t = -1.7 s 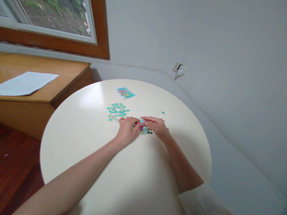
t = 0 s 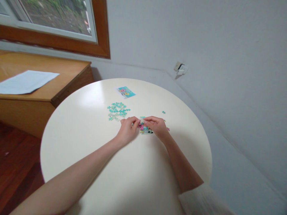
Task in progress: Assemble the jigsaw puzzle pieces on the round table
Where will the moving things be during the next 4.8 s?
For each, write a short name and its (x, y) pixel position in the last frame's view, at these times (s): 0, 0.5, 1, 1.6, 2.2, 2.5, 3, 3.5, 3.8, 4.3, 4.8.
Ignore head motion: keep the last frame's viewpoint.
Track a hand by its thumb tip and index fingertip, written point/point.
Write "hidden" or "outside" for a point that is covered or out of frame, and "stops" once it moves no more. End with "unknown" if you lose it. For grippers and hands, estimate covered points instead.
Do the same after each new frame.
teal puzzle piece: (142, 122) (142, 122) (141, 122) (142, 120) (142, 121) (142, 120) (141, 120) (138, 118) (136, 118) (136, 120) (136, 121)
left hand: (139, 120)/(140, 126) (140, 120)/(140, 126) (140, 120)/(140, 124) (140, 121)/(141, 121) (139, 121)/(141, 121) (138, 121)/(141, 121) (138, 120)/(141, 121) (135, 119)/(137, 119) (134, 118)/(136, 119) (133, 119)/(135, 120) (133, 121)/(136, 122)

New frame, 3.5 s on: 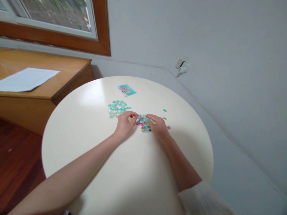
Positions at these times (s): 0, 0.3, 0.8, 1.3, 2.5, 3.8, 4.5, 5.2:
left hand: (136, 117)/(138, 117) (135, 116)/(137, 117) (134, 117)/(136, 119) (134, 119)/(136, 120) (133, 120)/(137, 121) (134, 120)/(137, 120) (135, 121)/(138, 120) (133, 121)/(139, 122)

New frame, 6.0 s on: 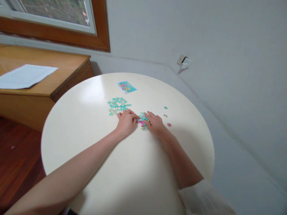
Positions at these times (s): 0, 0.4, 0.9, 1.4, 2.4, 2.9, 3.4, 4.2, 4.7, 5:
left hand: (133, 119)/(139, 120) (134, 119)/(139, 120) (134, 119)/(139, 120) (134, 119)/(138, 118) (139, 123)/(141, 124) (139, 127)/(142, 129) (138, 126)/(141, 129) (139, 126)/(142, 129) (137, 122)/(142, 123) (134, 120)/(139, 121)

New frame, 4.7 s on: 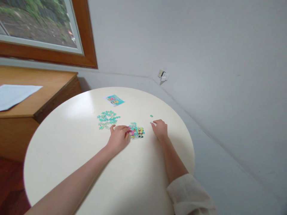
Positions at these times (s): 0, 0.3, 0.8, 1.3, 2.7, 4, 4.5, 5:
yellow-green puzzle piece: (152, 123) (152, 123) (151, 123) (150, 123) (133, 125) (130, 127) stops
left hand: (127, 133)/(132, 133) (124, 131)/(129, 131) (123, 131)/(128, 130) (123, 131)/(128, 130) (129, 131)/(132, 126) (129, 130)/(131, 129) stops
right hand: (152, 123)/(153, 122) (152, 123)/(153, 123) (152, 123)/(153, 123) (151, 123)/(151, 123) (135, 127)/(135, 126) (138, 124)/(138, 123) (154, 120)/(151, 119) (157, 122)/(153, 119)

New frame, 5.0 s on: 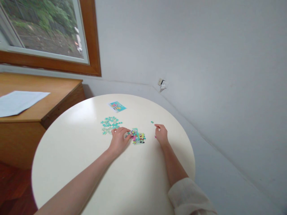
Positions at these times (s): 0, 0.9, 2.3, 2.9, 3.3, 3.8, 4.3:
yellow-green puzzle piece: (131, 131) (128, 128) (126, 126) (125, 127) hidden hidden hidden
left hand: (130, 134)/(131, 133) (129, 131)/(128, 130) (125, 128)/(125, 126) (124, 129)/(125, 126) (125, 129)/(124, 128) (126, 129)/(125, 127) (125, 129)/(123, 129)
right hand: (158, 128)/(154, 125) (156, 128)/(153, 126) (156, 137)/(157, 135) (156, 138)/(156, 138) (155, 137)/(155, 136) (155, 137)/(155, 136) (154, 133)/(155, 133)

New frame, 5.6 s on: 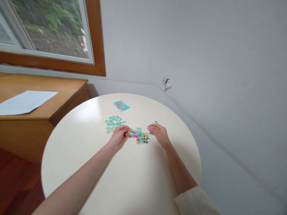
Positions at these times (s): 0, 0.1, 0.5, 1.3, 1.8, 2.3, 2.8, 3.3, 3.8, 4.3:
pink puzzle piece: (149, 128) (148, 128) (146, 129) (145, 130) (144, 131) (137, 135) (137, 134) (137, 133) (137, 135) (136, 136)
left hand: (129, 131)/(129, 129) (130, 130)/(130, 129) (131, 129)/(132, 128) (132, 129)/(132, 129) (133, 130)/(133, 130) (137, 134)/(137, 134) (137, 133)/(135, 133) (136, 133)/(136, 132) (135, 134)/(137, 134) (133, 136)/(135, 137)
right hand: (148, 127)/(149, 127) (147, 128)/(147, 127) (146, 129)/(144, 128) (144, 130)/(145, 129) (143, 132)/(143, 130) (138, 136)/(137, 134) (139, 135)/(138, 132) (137, 135)/(137, 133) (139, 135)/(137, 134) (141, 135)/(138, 134)

